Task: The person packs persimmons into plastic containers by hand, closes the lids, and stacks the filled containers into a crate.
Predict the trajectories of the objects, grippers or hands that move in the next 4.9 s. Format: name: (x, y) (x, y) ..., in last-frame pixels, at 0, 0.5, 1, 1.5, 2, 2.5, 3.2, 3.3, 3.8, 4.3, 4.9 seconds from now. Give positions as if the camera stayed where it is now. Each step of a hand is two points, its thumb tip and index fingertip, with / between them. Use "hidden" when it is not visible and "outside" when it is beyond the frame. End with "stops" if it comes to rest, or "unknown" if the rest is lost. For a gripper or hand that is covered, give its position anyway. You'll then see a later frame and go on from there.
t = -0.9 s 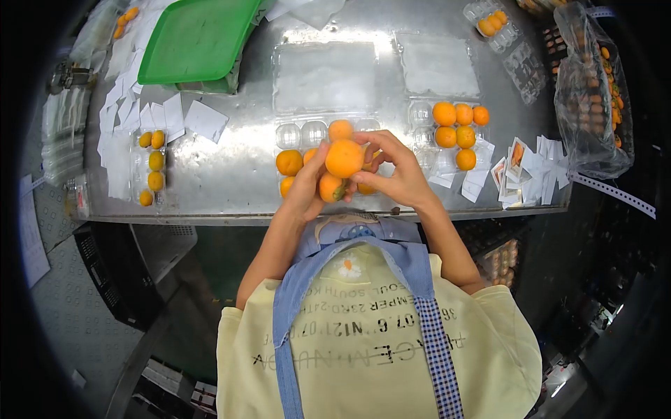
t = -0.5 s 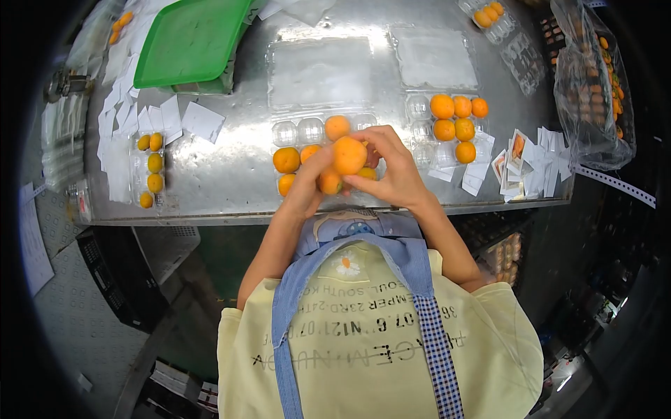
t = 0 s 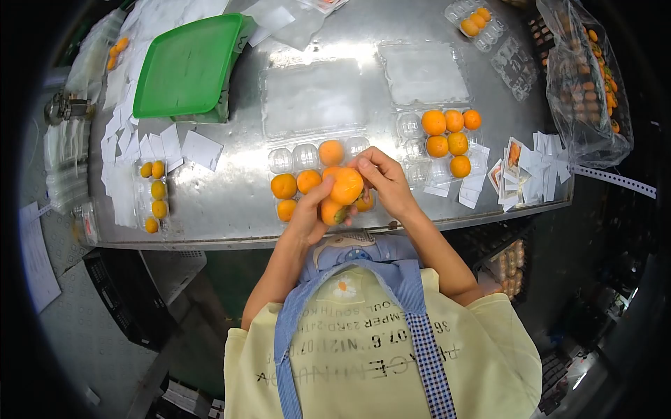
large orange persimmon: (346, 185) (358, 189) (361, 184) (379, 169) (371, 172) (377, 178) (392, 197) (399, 197) (429, 202) (464, 177) (454, 167)
orange persimmon with green calyx: (333, 212) (340, 211) (339, 208) (335, 181) (335, 182) (344, 194) (373, 220) (379, 219) (404, 218) (404, 208) (397, 207)
left hand: (328, 174)/(353, 179) (338, 177)/(358, 182) (346, 183)/(360, 182) (342, 184)/(339, 159) (339, 178)/(338, 160) (338, 181)/(350, 175) (374, 192)/(382, 191) (382, 192)/(389, 193) (419, 202)/(412, 198) (417, 191)/(408, 192) (402, 188)/(398, 199)
right hand: (361, 163)/(351, 167) (363, 172)/(345, 171) (361, 198)/(354, 168) (371, 188)/(380, 153) (366, 189)/(373, 156) (371, 194)/(377, 160) (392, 216)/(386, 178) (399, 212)/(392, 178) (425, 219)/(420, 188) (451, 192)/(455, 163) (444, 182)/(448, 151)

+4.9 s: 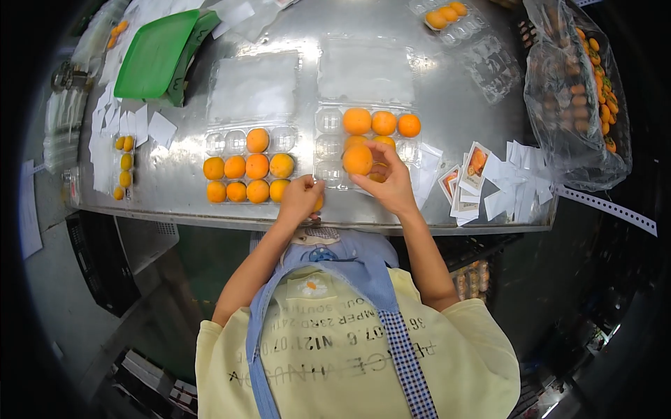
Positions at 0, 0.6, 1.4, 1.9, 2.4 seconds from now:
large orange persimmon: (358, 159) (332, 184) (415, 150) (405, 150) (400, 151)
orange persimmon with green calyx: (316, 202) (312, 201) (324, 189) (327, 181) (331, 177)
left hand: (322, 182)/(319, 194) (337, 203)/(329, 161) (324, 189)/(333, 170) (324, 182)/(327, 163) (323, 179)/(331, 164)
right hand: (353, 177)/(364, 143) (347, 182)/(339, 164) (413, 163)/(424, 138) (410, 165)/(414, 138) (357, 181)/(358, 152)

